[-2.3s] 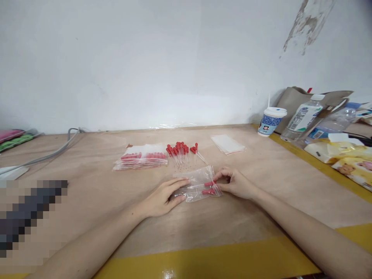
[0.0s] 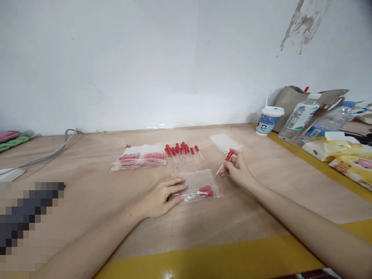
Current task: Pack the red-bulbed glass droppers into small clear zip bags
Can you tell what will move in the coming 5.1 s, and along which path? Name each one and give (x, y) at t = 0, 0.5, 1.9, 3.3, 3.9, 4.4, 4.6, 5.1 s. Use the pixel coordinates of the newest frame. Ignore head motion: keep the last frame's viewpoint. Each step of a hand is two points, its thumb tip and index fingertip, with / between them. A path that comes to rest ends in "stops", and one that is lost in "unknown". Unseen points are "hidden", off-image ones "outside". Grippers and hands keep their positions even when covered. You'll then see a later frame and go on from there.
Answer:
red-bulbed glass dropper: (224, 164) (209, 180) (195, 187) hidden hidden hidden hidden hidden
red-bulbed glass dropper: (199, 152) (199, 152) (210, 153) (200, 182) (194, 184) stops
red-bulbed glass dropper: hidden hidden (191, 157) (191, 157) (191, 157) (190, 156) (197, 158) (208, 155)
right hand: (223, 161)/(229, 151) (219, 178)/(218, 177) (208, 154)/(209, 140) (209, 179)/(211, 177) (213, 175)/(212, 176) (188, 155)/(193, 151) (197, 155)/(199, 149) (206, 151)/(206, 148)

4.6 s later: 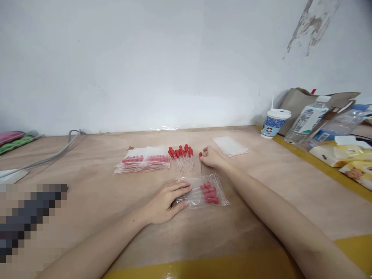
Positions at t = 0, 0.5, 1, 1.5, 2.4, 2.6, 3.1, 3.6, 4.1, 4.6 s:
clear zip bag: (202, 191) (204, 192) (203, 191) (204, 192) (203, 192) (203, 192) (203, 192) (211, 188) (208, 151) (206, 153)
red-bulbed glass dropper: (201, 160) (212, 158) (239, 168) (232, 171) (209, 183) (203, 186) hidden hidden hidden hidden
right hand: (200, 157)/(203, 151) (210, 153)/(209, 150) (242, 160)/(247, 154) (232, 166)/(238, 162) (214, 183)/(216, 182) (215, 183)/(211, 183) (215, 181)/(209, 184) (220, 175)/(220, 177) (211, 150)/(210, 150) (229, 149)/(234, 151)

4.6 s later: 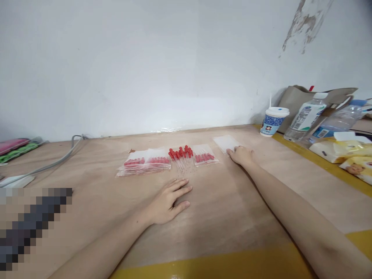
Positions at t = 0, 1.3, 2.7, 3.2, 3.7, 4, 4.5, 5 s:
clear zip bag: (228, 144) (227, 144) (182, 191) (187, 191) stops
red-bulbed glass dropper: hidden hidden hidden (196, 157) (205, 152) (219, 170) (215, 173) (203, 189)
left hand: (188, 204)/(193, 187) (188, 203)/(193, 187) (185, 199)/(192, 188) (190, 202)/(193, 188) (182, 198)/(191, 187) (184, 198)/(192, 187) (186, 200)/(192, 185) (188, 201)/(193, 179)
right hand: (229, 149)/(234, 151) (232, 147)/(235, 146) (207, 161)/(203, 158) (194, 158)/(196, 153) (204, 155)/(205, 145) (216, 170)/(223, 154) (215, 169)/(219, 165) (212, 193)/(211, 187)

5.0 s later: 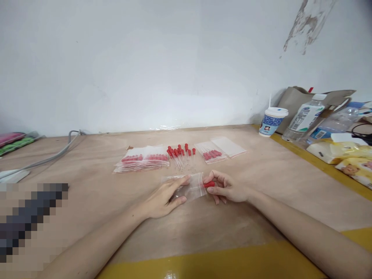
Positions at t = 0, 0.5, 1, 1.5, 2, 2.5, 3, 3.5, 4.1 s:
clear zip bag: (185, 188) (188, 189) (189, 188) (190, 188) (193, 188) stops
red-bulbed glass dropper: (201, 187) (200, 190) (195, 191) (194, 193) stops
red-bulbed glass dropper: (194, 156) (194, 156) (194, 156) (194, 156) (194, 156) (193, 156) (225, 168) (208, 179) (195, 188)
left hand: (185, 199)/(191, 177) (181, 203)/(189, 188) (182, 201)/(187, 188) (182, 201)/(187, 190) (182, 200)/(190, 192) (182, 202)/(189, 191) (181, 201)/(190, 188) (183, 201)/(189, 181) (182, 202)/(189, 184)
right hand: (209, 190)/(209, 185) (207, 191)/(207, 191) (204, 184)/(208, 185) (205, 189)/(210, 189) (206, 167)/(207, 168) (196, 153)/(195, 146) (224, 165)/(230, 156) (220, 181)/(222, 178) (209, 188)/(207, 185)

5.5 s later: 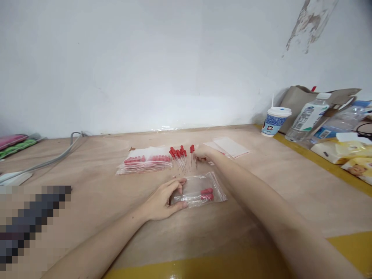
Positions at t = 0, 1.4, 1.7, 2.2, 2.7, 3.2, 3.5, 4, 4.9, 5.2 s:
red-bulbed glass dropper: (196, 159) (213, 183) (202, 186) (200, 189) (200, 189) (200, 189) (200, 189) hidden hidden hidden
red-bulbed glass dropper: (192, 154) (192, 154) (192, 154) (192, 154) (221, 148) (230, 169) (217, 179) (208, 184) (199, 186) (199, 186)
red-bulbed glass dropper: (191, 154) (191, 154) (191, 154) (191, 154) (191, 154) (191, 154) (191, 154) (191, 154) (191, 154) (205, 157)
left hand: (186, 204)/(182, 196) (186, 204)/(191, 183) (187, 204)/(192, 183) (186, 203)/(192, 187) (186, 203)/(193, 190) (190, 202)/(193, 181) (190, 202)/(192, 181) (190, 202)/(193, 181) (190, 203)/(193, 187) (189, 203)/(193, 186)
right hand: (192, 157)/(193, 156) (226, 182)/(219, 182) (216, 184)/(213, 182) (206, 156)/(205, 155) (218, 149)/(224, 137) (230, 167)/(234, 163) (224, 180)/(225, 177) (220, 183)/(218, 182) (198, 152)/(199, 149) (192, 149)/(194, 142)

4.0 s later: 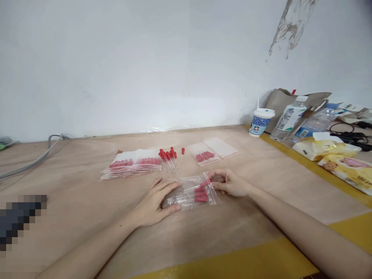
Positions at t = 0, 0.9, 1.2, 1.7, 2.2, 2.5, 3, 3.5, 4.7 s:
clear zip bag: (191, 192) (192, 192) (190, 193) (192, 192) (192, 192) (192, 190) (190, 192) (190, 192) (195, 145)
red-bulbed glass dropper: (183, 156) (183, 156) (196, 159) (223, 165) (216, 170) (206, 176) (196, 181) (193, 181) hidden
right hand: (209, 185)/(207, 183) (188, 154)/(189, 151) (183, 151)/(185, 144) (224, 159)/(230, 154) (217, 166)/(223, 163) (214, 173)/(217, 170) (203, 179)/(200, 177) (202, 178)/(204, 179) (203, 145)/(201, 145)

